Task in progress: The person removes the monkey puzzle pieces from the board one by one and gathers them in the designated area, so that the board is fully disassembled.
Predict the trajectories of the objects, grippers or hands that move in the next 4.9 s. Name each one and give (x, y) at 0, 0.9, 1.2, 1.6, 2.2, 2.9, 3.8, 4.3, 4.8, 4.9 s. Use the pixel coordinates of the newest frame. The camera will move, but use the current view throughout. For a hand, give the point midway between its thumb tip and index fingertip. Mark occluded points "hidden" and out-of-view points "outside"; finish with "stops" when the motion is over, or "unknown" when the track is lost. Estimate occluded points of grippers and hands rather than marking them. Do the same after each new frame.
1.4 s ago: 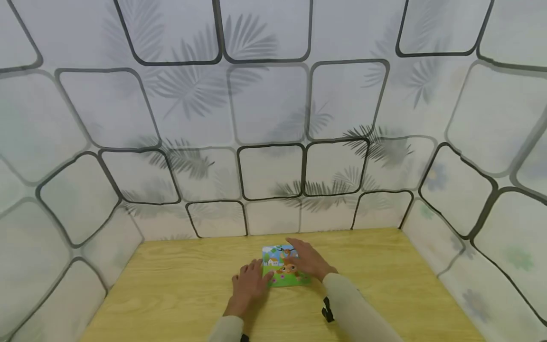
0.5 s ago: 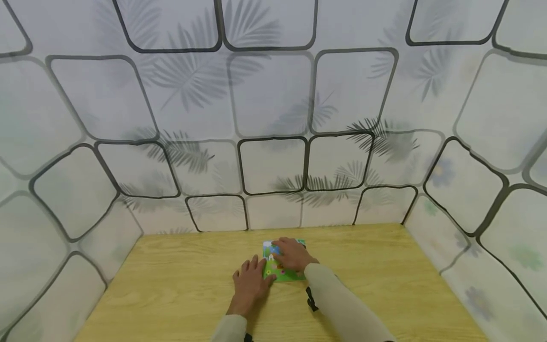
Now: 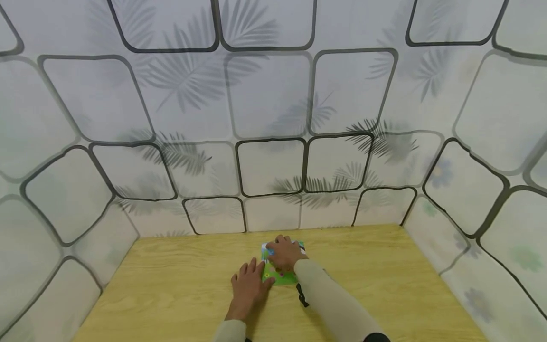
sky and cloud corner puzzle piece: (268, 251) (268, 251) (268, 251) (268, 251) (267, 249) (269, 248) (281, 244) (301, 252) (304, 270) (303, 276)
right hand: (266, 251) (267, 250) (267, 250) (266, 250) (267, 250) (267, 248) (280, 239) (298, 245) (302, 264) (301, 270)

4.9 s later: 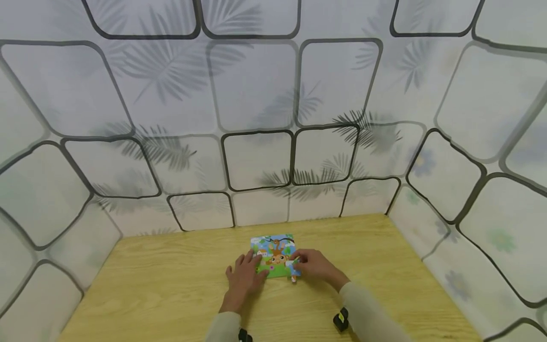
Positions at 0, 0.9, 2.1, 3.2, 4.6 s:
sky and cloud corner puzzle piece: (292, 269) (290, 292) stops
right hand: (291, 263) (286, 280) (269, 246) (266, 241) (277, 239)

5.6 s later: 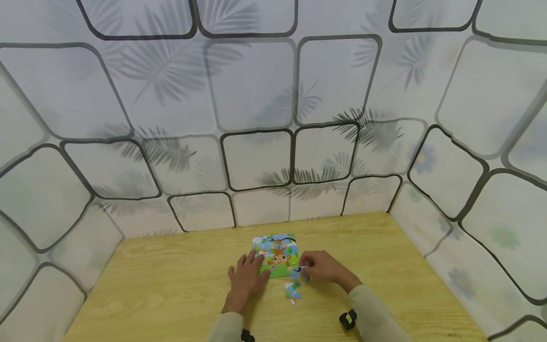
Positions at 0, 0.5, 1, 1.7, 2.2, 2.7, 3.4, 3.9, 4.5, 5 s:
branch and monkey tail puzzle piece: (301, 274) (311, 286) stops
branch and leaves corner puzzle piece: (288, 240) (288, 240) (288, 240) (288, 240) (288, 240) (288, 240) (288, 239) (303, 244) (324, 269) (333, 287)
right hand: (300, 269) (311, 284) (309, 279) (290, 251) (281, 248) (281, 246) (285, 240) (299, 243) (320, 263) (332, 282)

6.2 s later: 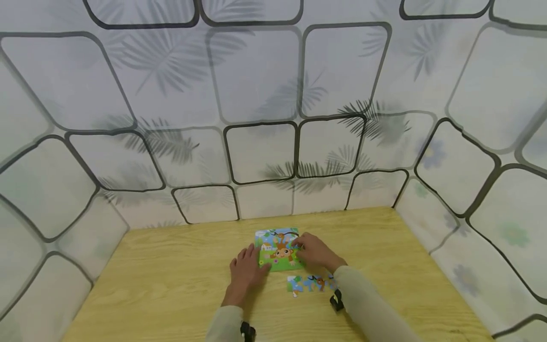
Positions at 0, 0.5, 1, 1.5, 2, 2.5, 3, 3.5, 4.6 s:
small house puzzle piece: (267, 248) (267, 248) (267, 248) (265, 247) (267, 247) (273, 246) (289, 263) (294, 295) (298, 304)
right hand: (294, 249) (277, 251) (268, 249) (268, 248) (268, 244) (275, 242) (290, 261) (294, 290) (292, 265)

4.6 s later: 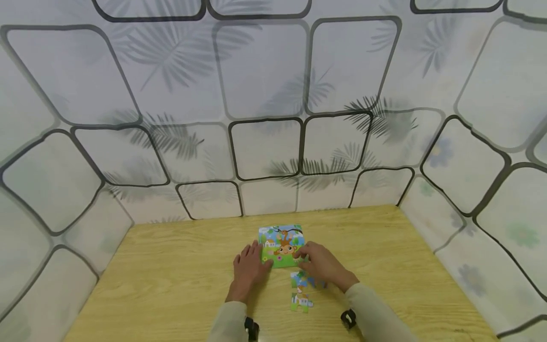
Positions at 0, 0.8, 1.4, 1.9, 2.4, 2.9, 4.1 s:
monkey face puzzle piece: (284, 246) (284, 246) (283, 245) (285, 245) (287, 244) (299, 262) (324, 304)
right hand: (296, 262) (282, 246) (280, 241) (280, 240) (282, 233) (295, 250) (318, 289)

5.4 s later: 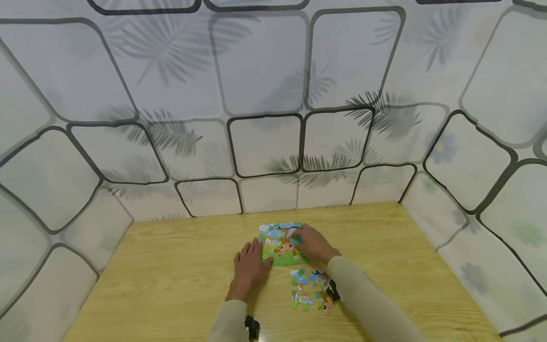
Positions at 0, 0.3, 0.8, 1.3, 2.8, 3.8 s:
green foliage edge puzzle piece: (297, 241) (297, 239) (297, 239) (304, 237) (344, 295) (346, 299)
right hand: (292, 243) (292, 241) (291, 242) (301, 236) (338, 290) (312, 262)

